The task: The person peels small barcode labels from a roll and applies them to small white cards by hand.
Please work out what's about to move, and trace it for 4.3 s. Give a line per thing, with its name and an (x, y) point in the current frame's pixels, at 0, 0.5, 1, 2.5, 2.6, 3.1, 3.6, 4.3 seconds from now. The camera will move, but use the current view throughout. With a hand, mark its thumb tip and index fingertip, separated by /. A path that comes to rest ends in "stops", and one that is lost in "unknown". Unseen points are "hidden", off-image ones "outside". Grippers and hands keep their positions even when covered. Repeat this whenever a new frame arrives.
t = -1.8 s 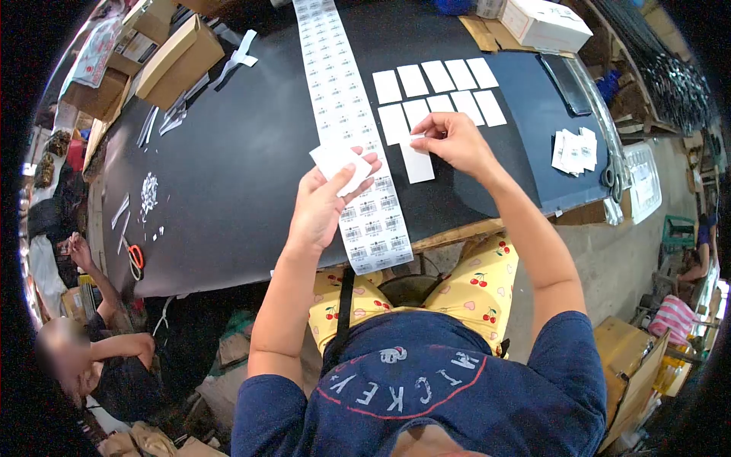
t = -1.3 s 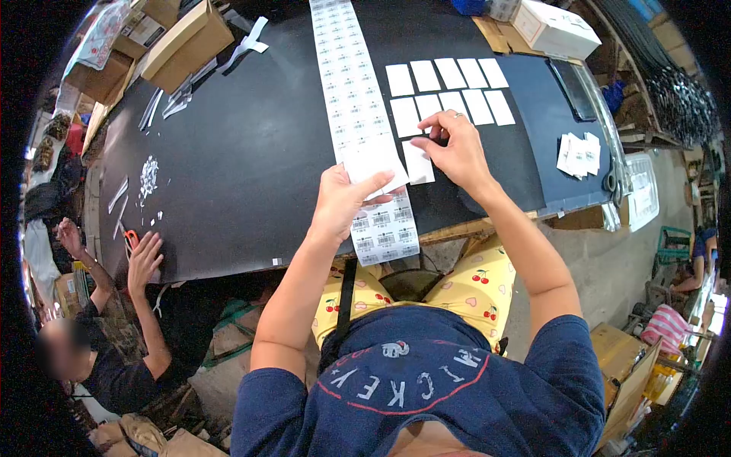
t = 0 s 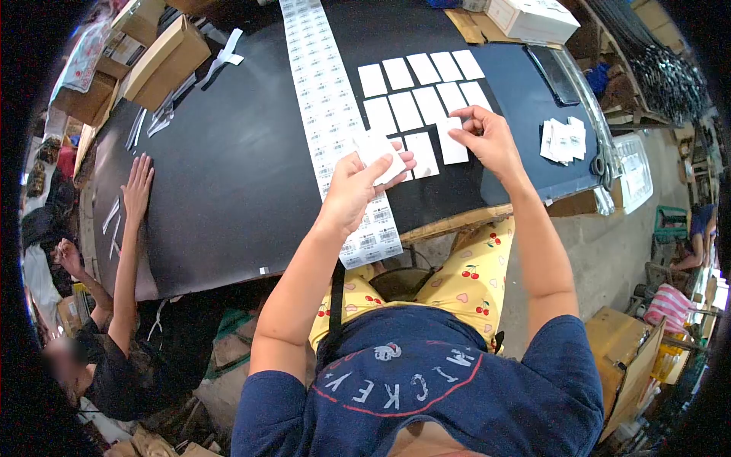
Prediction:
stack of white cards: (380, 157) (418, 156) (418, 151) (417, 166) (378, 165) (344, 180) (397, 189) (352, 165)
small white card: hidden hidden hidden (447, 163) (439, 175) (405, 210) (411, 214) (411, 214)
small white card: hidden hidden hidden hidden hidden hidden (420, 179) (458, 183)
left hand: (391, 151)/(400, 146) (435, 163)/(434, 154) (433, 156)/(438, 151) (436, 174)/(432, 167) (404, 169)/(406, 164) (355, 178)/(365, 168) (415, 199)/(413, 187) (364, 162)/(379, 163)
right hand: (452, 133)/(452, 116) (434, 140)/(438, 121) (475, 133)/(476, 119) (440, 158)/(440, 136) (435, 165)/(436, 146) (410, 198)/(411, 180) (417, 182)/(419, 155) (462, 176)/(455, 150)

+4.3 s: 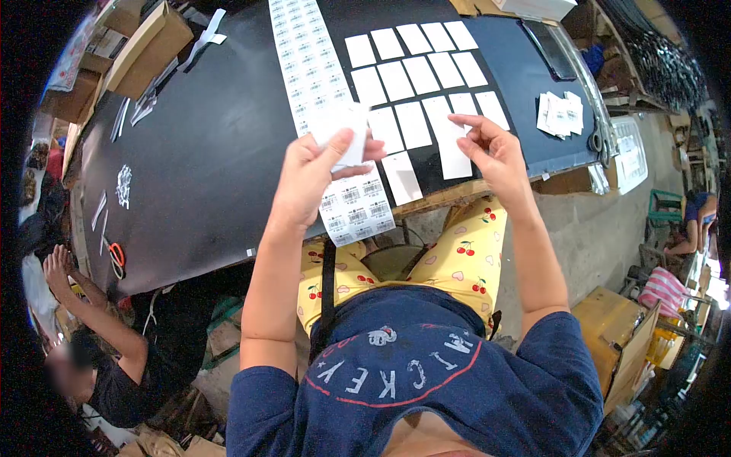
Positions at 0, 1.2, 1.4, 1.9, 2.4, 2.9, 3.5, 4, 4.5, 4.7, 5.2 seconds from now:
stack of white cards: (339, 135) (349, 129) (324, 127) (391, 156) (389, 151) (372, 142) (358, 140) (352, 139) (363, 145) (363, 146) (373, 147)
small white card: (453, 153) (431, 167) stops
small white card: hidden hidden hidden hidden (469, 160) (458, 161) (455, 163) (451, 160) (454, 156) stops
left hand: (352, 131)/(369, 133) (366, 132)/(371, 122) (341, 125)/(347, 115) (409, 162)/(408, 152) (399, 146)/(416, 144) (387, 140)/(401, 136) (369, 138)/(382, 128) (362, 137)/(376, 128) (376, 143)/(389, 136) (375, 145)/(389, 137) (386, 145)/(399, 137)
right hand: (457, 146)/(449, 118) (446, 166)/(439, 152) (441, 183)/(432, 170) (437, 174)/(439, 151) (470, 153)/(471, 138) (462, 154)/(469, 132) (447, 194)/(452, 144) (439, 189)/(447, 138) (463, 162)/(473, 120) (464, 157)/(471, 119) (475, 148)/(481, 111)

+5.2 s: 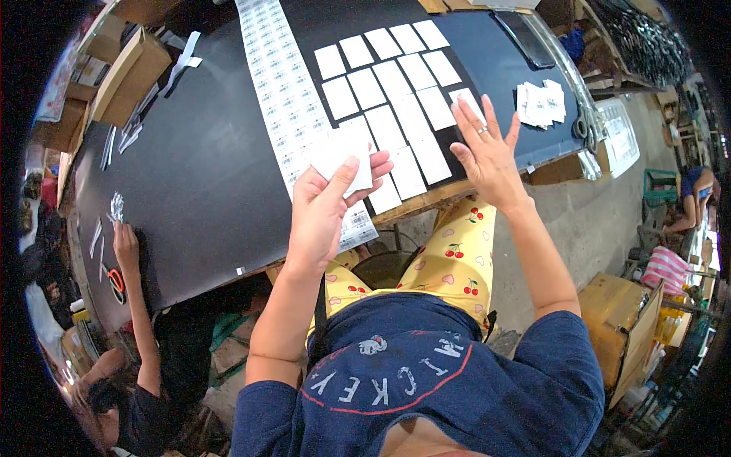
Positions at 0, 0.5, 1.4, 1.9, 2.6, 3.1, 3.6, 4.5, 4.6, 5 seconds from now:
stack of white cards: (342, 160) (356, 156) (403, 156) hidden hidden hidden hidden hidden hidden hidden
long strip of barcode labels: (288, 103) (288, 103) (288, 103) (288, 103) (288, 103) (288, 103) (298, 192) (276, 173) (276, 170) (274, 165)
small white card: hidden hidden hidden (462, 148) (484, 146) (469, 156) stops
left hand: (353, 157)/(368, 147) (370, 155)/(386, 150) (410, 158)/(418, 161) (445, 171)/(446, 168) (292, 288)/(294, 278) (339, 270)/(332, 253) (327, 272)/(320, 263) (310, 232)/(302, 211) (309, 229)/(302, 208) (301, 218)/(297, 199)
right hand: (450, 149)/(454, 110) (453, 137)/(462, 103) (462, 136)/(465, 125) (466, 140)/(463, 121) (489, 132)/(493, 115) (382, 257)/(386, 244) (357, 249)/(360, 205) (324, 222)/(318, 211) (324, 216)/(320, 207) (315, 207)/(313, 198)

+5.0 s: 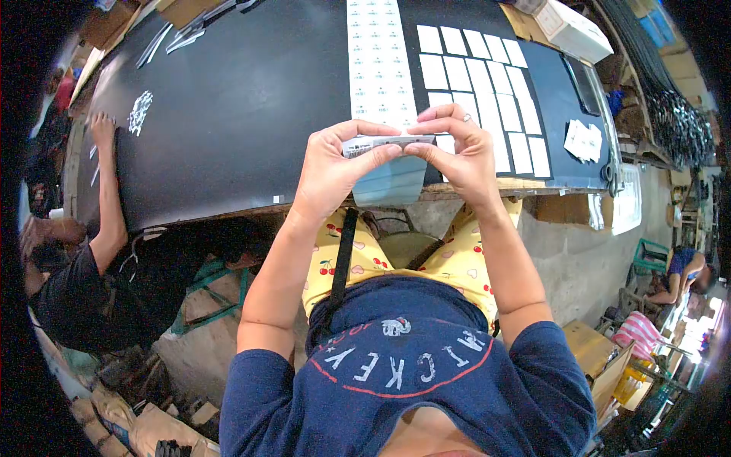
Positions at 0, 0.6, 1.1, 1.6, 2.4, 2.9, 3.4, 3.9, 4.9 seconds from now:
small barcode label: hidden hidden hidden hidden (420, 134) (419, 147) (430, 167) (455, 157) (450, 162)
left hand: (398, 153)/(396, 135) (396, 149)/(393, 130) (399, 152)/(399, 137) (400, 153)/(399, 133) (379, 125)/(400, 131) (400, 167)/(396, 126) (388, 164)/(384, 124) (383, 174)/(380, 132) (385, 190)/(383, 144)
right hand: (411, 149)/(413, 140) (411, 143)/(413, 141) (408, 150)/(412, 144) (428, 151)/(428, 132) (434, 159)/(425, 144) (435, 164)/(425, 151) (449, 177)/(440, 165) (458, 156)/(458, 152) (452, 158)/(453, 155)

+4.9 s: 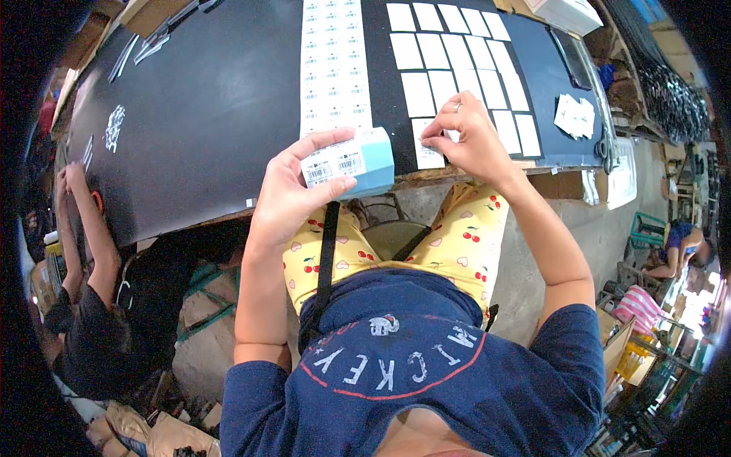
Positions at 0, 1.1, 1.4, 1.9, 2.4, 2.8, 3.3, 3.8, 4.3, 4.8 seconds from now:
small barcode label: hidden hidden hidden hidden hidden hidden (350, 152) (353, 165) (365, 174) (367, 176)
left hand: (355, 186)/(350, 136) (350, 166)/(348, 145) (350, 165)/(349, 146) (347, 163)/(349, 146) (349, 162)/(349, 142) (349, 162)/(350, 143) (357, 176)/(351, 136) stops
right hand: (431, 143)/(432, 139) (363, 164)/(354, 152) (362, 162)/(355, 150) (365, 165)/(354, 151) (373, 158)/(370, 146) (367, 161)/(357, 147) (378, 171)/(357, 152) (385, 177)/(362, 159) (396, 204)/(375, 182) (401, 203)/(378, 182)

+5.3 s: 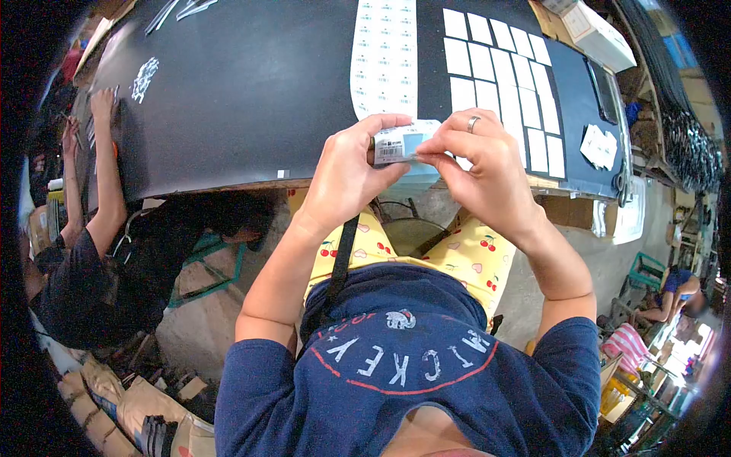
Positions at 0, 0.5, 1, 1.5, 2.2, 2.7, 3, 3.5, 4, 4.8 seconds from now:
long strip of barcode labels: (384, 94) (382, 93) (383, 89) (395, 85) stops
small barcode label: (425, 154) (421, 155) (501, 132) (499, 150) (497, 150) (496, 150) (495, 152) hidden hidden hidden
left hand: (405, 166)/(407, 124) (401, 165)/(399, 125) (395, 180)/(395, 126) (400, 183)/(398, 124) (406, 185)/(396, 127) (404, 186)/(394, 130) stops
right hand: (436, 159)/(431, 153) (430, 154)/(427, 154) (509, 128)/(507, 124) (501, 148)/(502, 144) (496, 145)/(496, 142) (496, 148)/(498, 144) (499, 148)/(505, 115) (467, 183)/(492, 140) (463, 186)/(490, 139) (438, 189)/(463, 140)

